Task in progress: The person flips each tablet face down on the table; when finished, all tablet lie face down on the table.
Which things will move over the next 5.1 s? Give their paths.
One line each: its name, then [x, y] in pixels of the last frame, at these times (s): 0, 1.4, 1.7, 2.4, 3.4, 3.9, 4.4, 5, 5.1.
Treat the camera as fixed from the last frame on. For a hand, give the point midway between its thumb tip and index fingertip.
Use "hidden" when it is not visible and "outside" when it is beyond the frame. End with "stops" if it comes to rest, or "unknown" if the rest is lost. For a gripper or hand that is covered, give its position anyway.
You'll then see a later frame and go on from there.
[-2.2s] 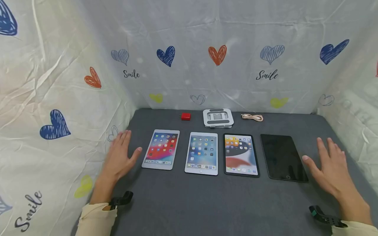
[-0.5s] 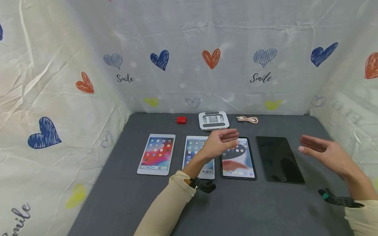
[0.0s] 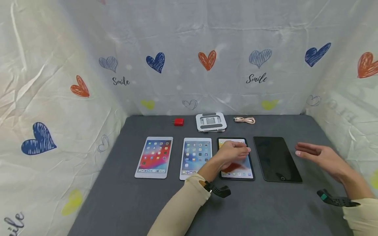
large space gray tablet with dark screen: [277, 158] [282, 159] [291, 157] [290, 153] [262, 155] [264, 155] [272, 157] [278, 158] [278, 158]
left hand: [248, 149] [264, 153] [269, 155] [272, 140] [251, 137] [249, 140] [256, 145] [259, 148] [259, 148]

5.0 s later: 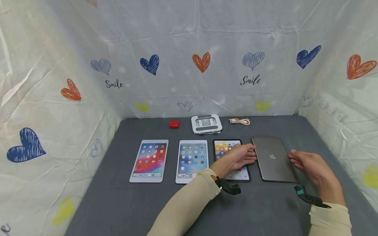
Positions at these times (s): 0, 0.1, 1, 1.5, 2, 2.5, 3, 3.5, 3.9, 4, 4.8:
silver tablet with black bezel: [231, 160] [231, 160] [231, 160] [231, 160] [231, 160] [234, 159] [250, 159] [255, 157] [250, 156] [250, 156] [239, 155]
left hand: [255, 149] [255, 149] [221, 147] [210, 152] [213, 153] [215, 153] [227, 154] [234, 144] [240, 138] [240, 138] [231, 137]
right hand: [292, 152] [292, 152] [276, 147] [256, 150] [248, 153] [249, 151] [263, 149] [267, 144] [260, 140] [258, 140] [239, 139]

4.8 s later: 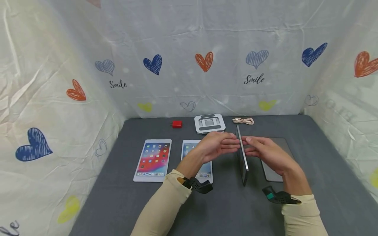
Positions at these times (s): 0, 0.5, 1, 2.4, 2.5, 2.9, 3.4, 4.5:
silver tablet with black bezel: [242, 155] [235, 157] [229, 159] [237, 161] stops
left hand: [234, 137] [222, 136] [211, 141] [215, 150] [214, 149] [199, 146] [177, 147] [175, 154]
right hand: [242, 139] [240, 144] [244, 150] [254, 150] [254, 149] [243, 146] [224, 148] [211, 155]

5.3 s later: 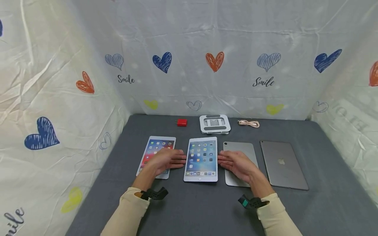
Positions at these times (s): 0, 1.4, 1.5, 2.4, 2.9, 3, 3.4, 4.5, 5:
white and gold tablet with blue wallpaper: [202, 159] [225, 156] [224, 156] [210, 153] [204, 155] [203, 155] [198, 159] [201, 162] [201, 162]
left hand: [182, 153] [213, 143] [214, 142] [204, 136] [191, 138] [189, 138] [182, 146] [187, 152] [169, 148]
right hand: [218, 153] [235, 146] [233, 145] [212, 144] [212, 150] [212, 152] [212, 157] [215, 157] [206, 148]

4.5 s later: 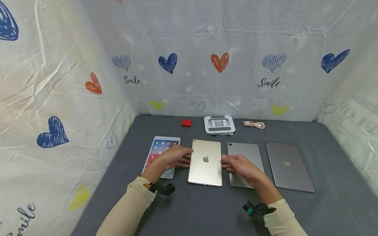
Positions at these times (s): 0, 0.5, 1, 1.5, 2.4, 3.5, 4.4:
white and gold tablet with red wallpaper: [162, 157] [162, 157] [162, 157] [162, 157] [167, 154] [185, 150] [167, 149]
left hand: [191, 152] [174, 148] [144, 142] [139, 148] [151, 147] [187, 133] [158, 128]
right hand: [220, 158] [211, 148] [190, 147] [181, 147] [185, 142] [193, 134] [175, 137]

